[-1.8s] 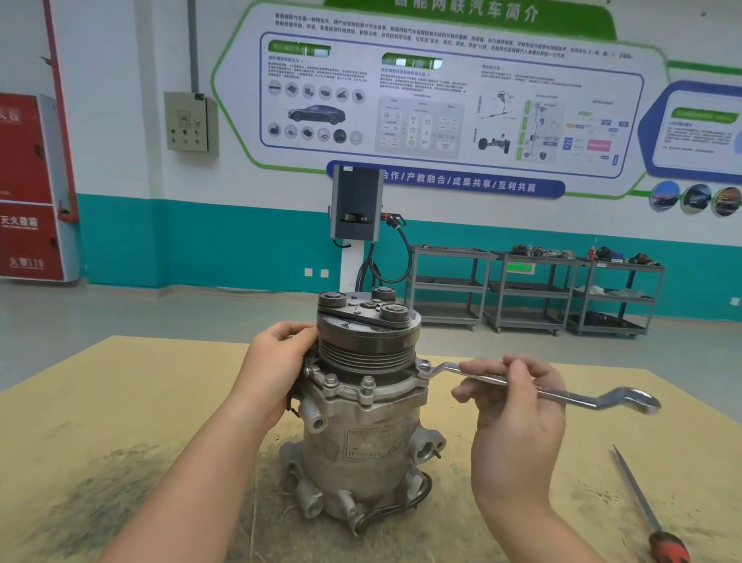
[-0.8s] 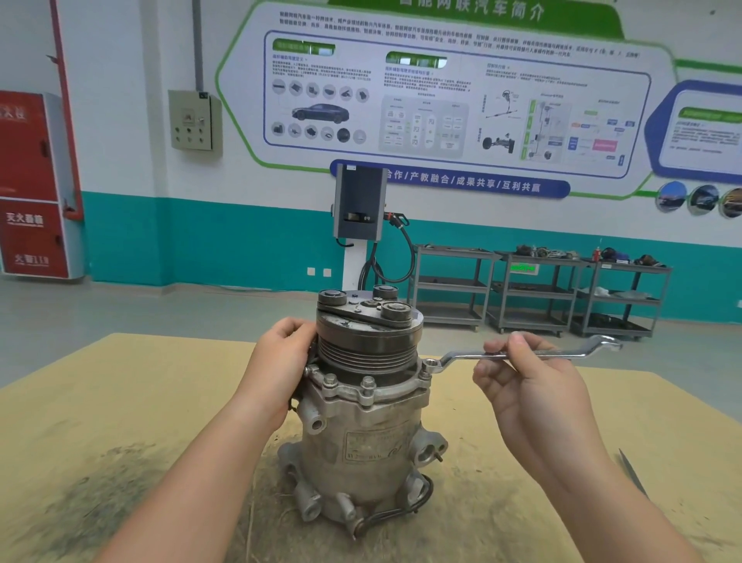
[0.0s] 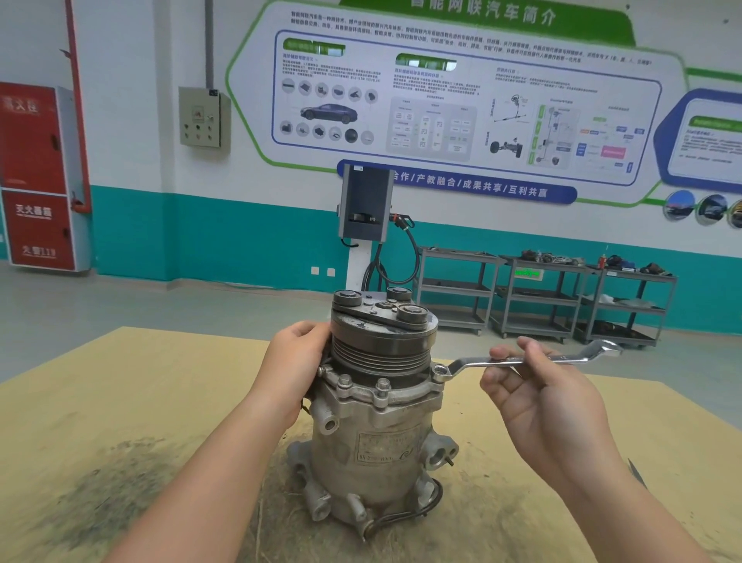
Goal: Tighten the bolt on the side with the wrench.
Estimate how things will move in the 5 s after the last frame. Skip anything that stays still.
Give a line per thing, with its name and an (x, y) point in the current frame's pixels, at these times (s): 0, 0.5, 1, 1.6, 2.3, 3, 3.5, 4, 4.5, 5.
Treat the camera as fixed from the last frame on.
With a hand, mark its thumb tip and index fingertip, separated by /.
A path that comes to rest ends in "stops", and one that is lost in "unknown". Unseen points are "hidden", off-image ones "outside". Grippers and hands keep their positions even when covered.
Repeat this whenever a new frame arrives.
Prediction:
silver offset ring wrench: (524, 362) (522, 355) (515, 364) (525, 435) (606, 419) (564, 522) (664, 438) (587, 409) (612, 433) (652, 457)
metal AC compressor with pulley: (376, 413) (375, 415) (374, 415) (373, 412) (391, 439) stops
left hand: (330, 320)/(346, 332) (327, 321)/(341, 333) (326, 315)/(339, 330) (333, 319)/(353, 350) (345, 341)/(359, 383) (339, 344)/(351, 352) (345, 339)/(357, 349) (347, 338)/(355, 350) (338, 343)/(346, 358) (340, 341)/(345, 351)
right hand: (524, 340)/(516, 339) (522, 333)/(503, 343) (515, 345)/(495, 351) (490, 397)/(476, 394) (594, 402)/(628, 387) (526, 461)/(508, 455) (667, 402)/(635, 397) (603, 388)/(575, 381) (621, 405)/(601, 404) (625, 407)/(592, 405)

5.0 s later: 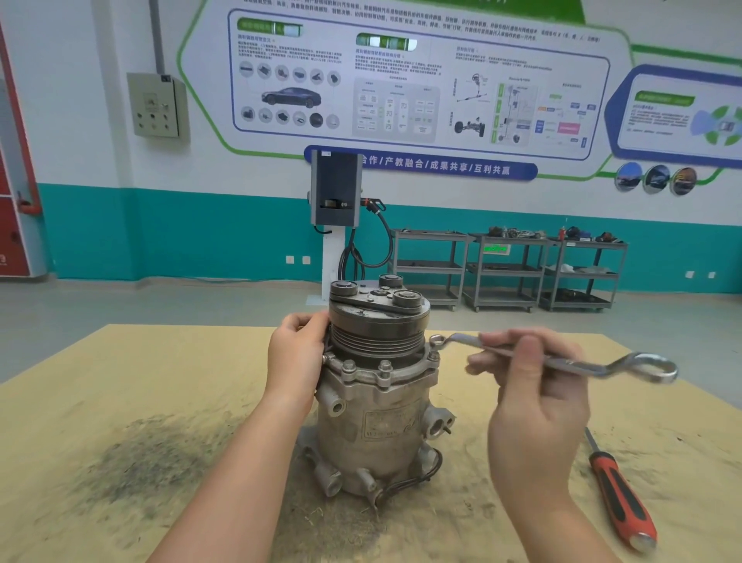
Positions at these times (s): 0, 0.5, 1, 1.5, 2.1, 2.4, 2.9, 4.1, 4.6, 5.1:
silver offset ring wrench: (545, 361) (516, 349) (503, 344) (533, 373) (528, 399) (513, 367) (536, 385) (493, 419) (517, 356) (503, 346)
metal AC compressor with pulley: (376, 389) (375, 390) (375, 390) (375, 389) (374, 388) (374, 389) (372, 402) (364, 392) (361, 386) (358, 390)
left hand: (326, 313)/(330, 322) (324, 313)/(325, 327) (323, 311)/(328, 327) (326, 313)/(335, 324) (327, 312)/(335, 326) (324, 315)/(332, 321) (328, 313)/(348, 328) (312, 314)/(325, 309) (307, 317)/(343, 324) (321, 316)/(331, 317)
right hand: (529, 331)/(509, 334) (524, 333)/(503, 333) (515, 324)/(490, 327) (539, 350)/(524, 349) (500, 349)/(470, 359) (520, 338)/(490, 344) (538, 354)/(518, 349) (446, 371)/(458, 366) (502, 334)/(517, 322) (495, 336)/(499, 336)

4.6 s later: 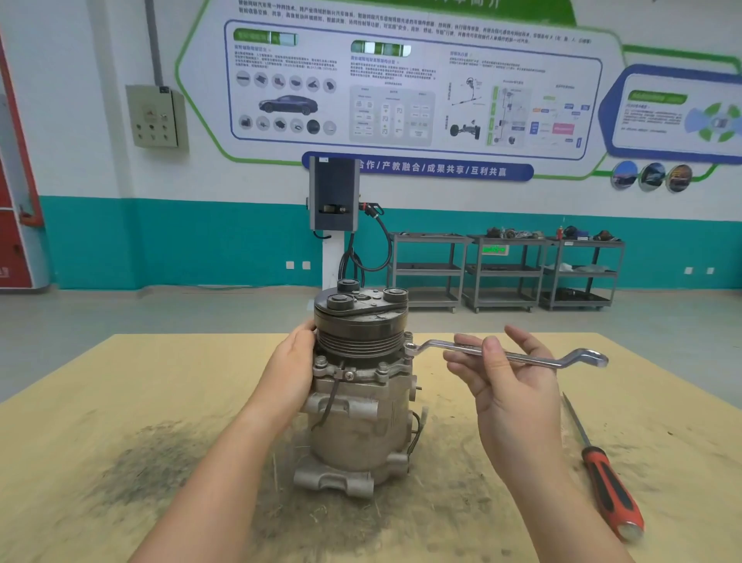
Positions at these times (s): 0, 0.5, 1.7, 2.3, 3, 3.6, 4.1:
silver offset ring wrench: (506, 356) (492, 347) (470, 329) (481, 337) (490, 318) (498, 342) (520, 326)
left hand: (307, 324)/(342, 329) (321, 323)/(330, 323) (325, 322)/(336, 328) (326, 319)/(335, 324) (324, 323)/(328, 322) (322, 325)/(334, 332) (327, 318)/(339, 330)
right hand: (491, 336)/(505, 325) (484, 339)/(489, 338) (469, 315)/(471, 315) (482, 318)/(478, 325) (489, 289)/(481, 301) (499, 312)/(491, 316) (499, 304)/(490, 304)

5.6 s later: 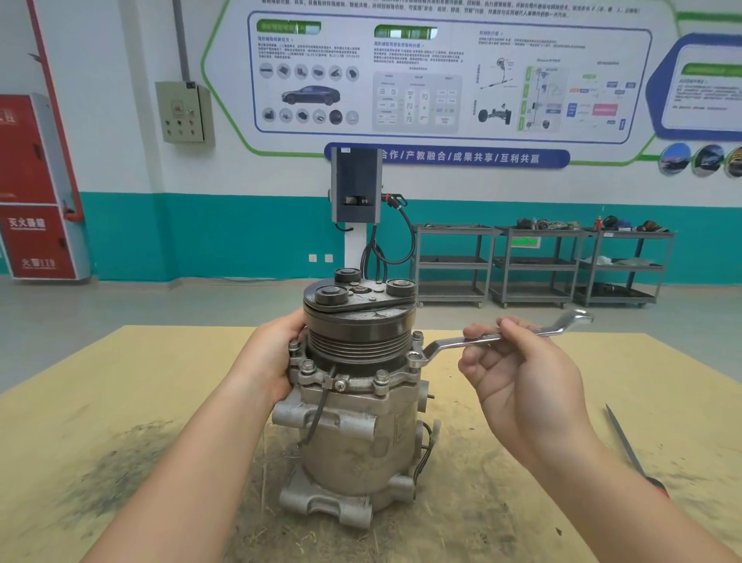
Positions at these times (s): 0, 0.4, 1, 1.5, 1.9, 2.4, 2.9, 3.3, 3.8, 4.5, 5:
silver offset ring wrench: (501, 337) (489, 447) (524, 333) (541, 374) (555, 347) (499, 333) (486, 435) (545, 320) (501, 335) (547, 320) (489, 335)
right hand: (501, 322)/(503, 325) (435, 396)/(429, 391) (523, 315)/(515, 317) (517, 339)/(489, 349) (510, 317)/(491, 315) (497, 317)/(495, 317) (429, 388)/(424, 381) (533, 297)/(521, 301) (505, 312)/(495, 319) (520, 294)/(516, 290) (486, 318)/(484, 321)

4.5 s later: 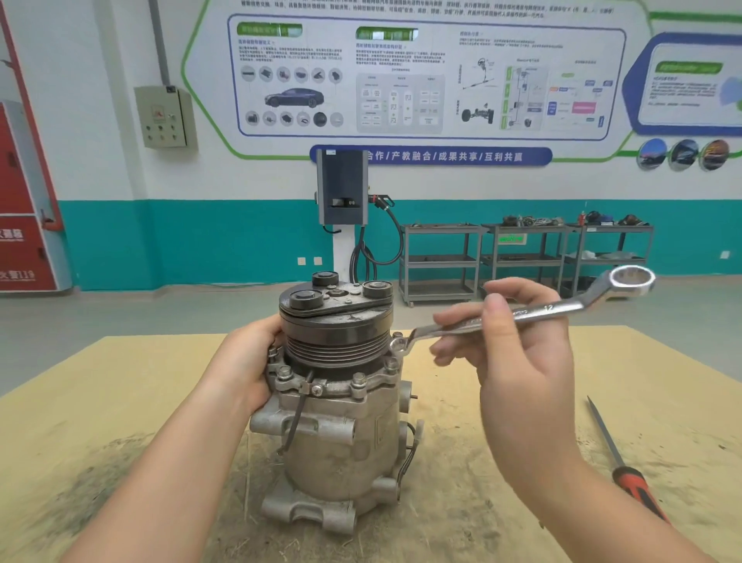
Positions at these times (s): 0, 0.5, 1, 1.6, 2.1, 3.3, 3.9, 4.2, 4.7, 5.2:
silver offset ring wrench: (517, 317) (467, 333) (504, 386) (288, 421) (506, 358) (500, 371) (492, 362) (416, 455) (506, 351) (500, 346)
right hand: (490, 292)/(486, 289) (463, 316)/(461, 319) (500, 354)/(487, 358) (298, 398)/(307, 383) (495, 338)/(497, 326) (468, 345)/(464, 329) (506, 344)/(497, 345) (377, 403)/(366, 398) (509, 324)/(487, 328) (503, 323)/(480, 326)

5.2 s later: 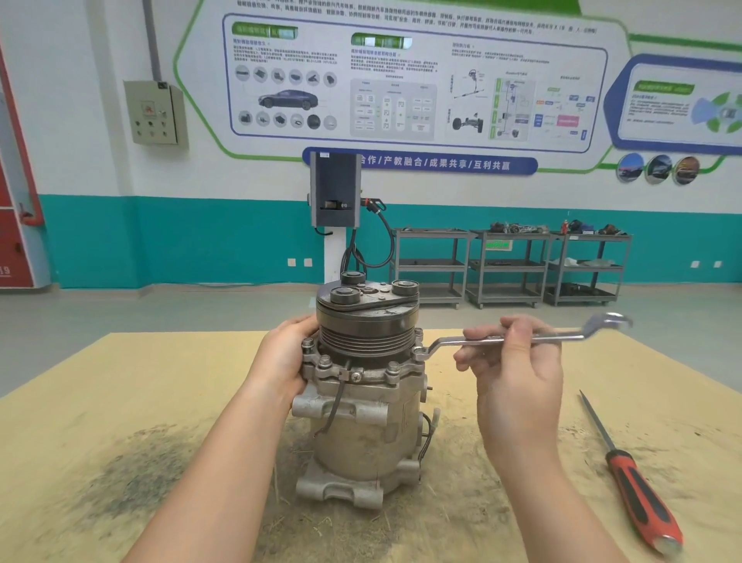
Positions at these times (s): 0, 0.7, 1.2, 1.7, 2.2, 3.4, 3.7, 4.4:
silver offset ring wrench: (519, 339) (532, 347) (506, 340) (504, 337) (467, 415) (533, 356) (373, 425) (506, 341)
right hand: (522, 319)/(502, 321) (530, 324)/(510, 325) (513, 321)/(491, 319) (509, 320)/(488, 318) (432, 376)/(416, 371) (514, 325)/(490, 335) (362, 398)/(370, 381) (503, 327)/(493, 324)

